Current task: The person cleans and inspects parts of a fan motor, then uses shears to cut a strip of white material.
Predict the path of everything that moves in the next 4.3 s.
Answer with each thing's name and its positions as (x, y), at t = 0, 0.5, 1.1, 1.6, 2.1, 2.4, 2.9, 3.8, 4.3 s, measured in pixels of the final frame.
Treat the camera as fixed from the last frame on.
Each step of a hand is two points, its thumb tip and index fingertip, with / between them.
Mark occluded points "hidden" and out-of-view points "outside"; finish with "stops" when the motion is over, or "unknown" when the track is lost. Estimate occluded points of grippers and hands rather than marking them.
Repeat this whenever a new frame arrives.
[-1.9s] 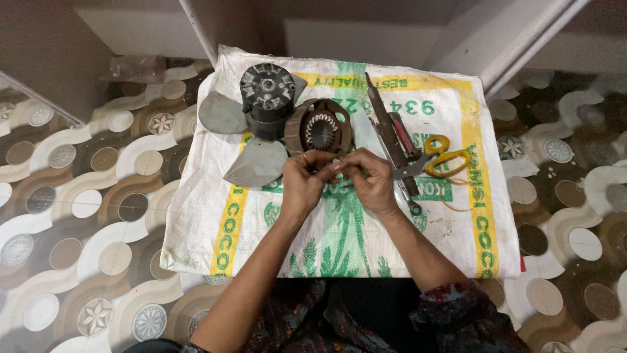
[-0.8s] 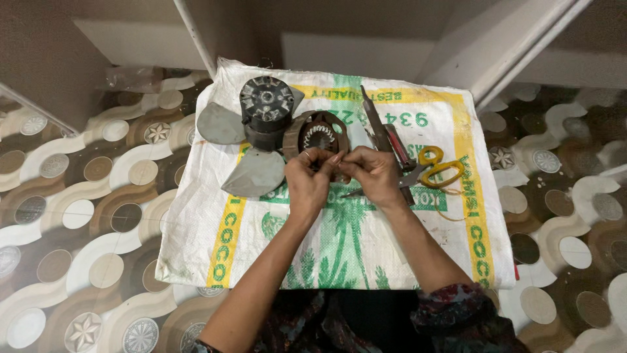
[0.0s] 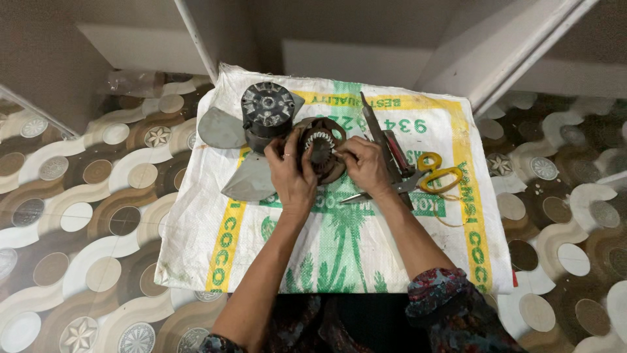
brown motor stator: (317, 148) (319, 153) (317, 160) stops
small white insulation strip: (334, 151) (330, 165) (325, 172) hidden hidden hidden hidden hidden hidden
left hand: (306, 148)/(295, 128) (326, 136)/(328, 122) (319, 126)/(317, 125) (321, 124)/(319, 126) (322, 125)/(318, 128) (322, 125)/(319, 130) (322, 126)/(320, 127) (324, 129)/(322, 130) (327, 130)/(323, 130)
right hand: (343, 152)/(338, 152) (336, 166)/(336, 164) (333, 175)/(331, 173) (337, 173)/(331, 170) (335, 171)/(329, 170) (337, 172)/(331, 168) (329, 177)/(331, 172) (338, 175)/(330, 169) (335, 175)/(336, 175)

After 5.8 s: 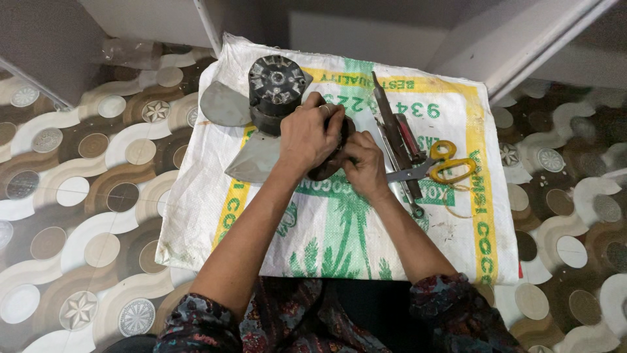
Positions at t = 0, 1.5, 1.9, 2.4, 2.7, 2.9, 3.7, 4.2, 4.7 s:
thin metal pick: hidden hidden hidden hidden (354, 167) (348, 164) (338, 163) stops
right hand: (346, 162)/(341, 158) (365, 167)/(367, 158) (351, 160)/(359, 144) (379, 156)/(378, 137) (368, 174)/(362, 168) (362, 176)/(357, 168) (352, 176)/(346, 170) (347, 170)/(343, 168) (348, 178)/(344, 174)

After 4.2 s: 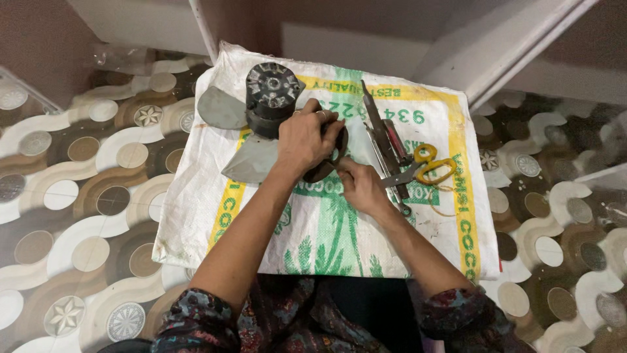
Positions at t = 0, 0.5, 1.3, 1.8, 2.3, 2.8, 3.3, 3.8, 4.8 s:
brown motor stator: (324, 149) (326, 152) (324, 152) (322, 151) (323, 148) (324, 145) (322, 145) (338, 127) (335, 138)
left hand: (341, 122)/(335, 118) (343, 127)/(335, 122) (342, 128)/(335, 122) (337, 121)/(331, 118) (338, 119)/(331, 115) (338, 116)/(333, 114) (342, 126)/(322, 111) (352, 120)/(333, 89) (326, 154)/(301, 119)
right hand: (341, 172)/(338, 170) (342, 180)/(339, 176) (342, 171)/(335, 165) (340, 171)/(334, 165) (342, 169)/(335, 163) (340, 166)/(337, 162) (340, 168)/(336, 162) (391, 156)/(388, 149) (359, 122)/(351, 107)

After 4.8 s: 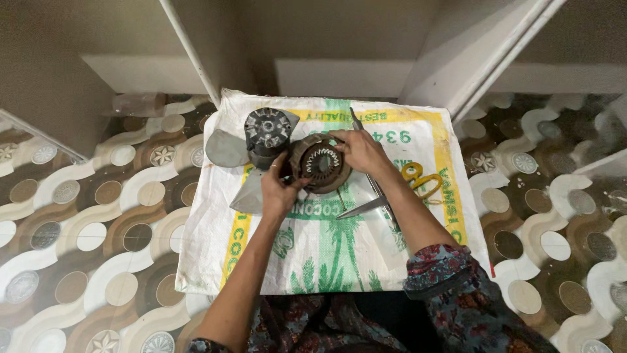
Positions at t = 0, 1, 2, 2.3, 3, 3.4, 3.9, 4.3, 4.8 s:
brown motor stator: (320, 163) (314, 159) (305, 163) (302, 159) stops
yellow-handled shears: (404, 187) (404, 187) (404, 187) (404, 187) (404, 187) (404, 189) (409, 202) stops
left hand: (312, 179)/(288, 149) (313, 185)/(275, 161) (304, 182)/(277, 162) (290, 229)/(282, 211) (278, 220)/(277, 204) (313, 199)/(317, 194) (318, 201)/(321, 194) stops
right hand: (341, 147)/(333, 133) (327, 138)/(312, 125) (334, 168)/(331, 141) (353, 171)/(350, 150) (336, 205)/(343, 196) (338, 204)/(347, 197) (329, 205)/(330, 197) stops

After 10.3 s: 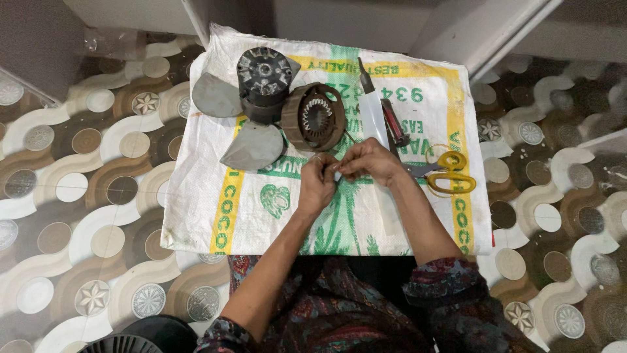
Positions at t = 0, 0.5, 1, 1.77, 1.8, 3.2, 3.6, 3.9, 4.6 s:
left hand: (333, 164)/(335, 164) (338, 158)/(338, 162) (324, 160)/(328, 163) (337, 168)/(336, 167) (338, 168)/(336, 167) (344, 180)/(334, 179) (323, 179)/(323, 169) (328, 186)/(330, 168) (335, 188)/(339, 164)
right hand: (343, 169)/(343, 167) (340, 166)/(340, 163) (337, 169)/(334, 167) (350, 144)/(353, 143) (351, 140)/(355, 139) (360, 159)/(352, 151) (356, 164)/(351, 161) (354, 162)/(352, 160) (356, 162)/(358, 162)

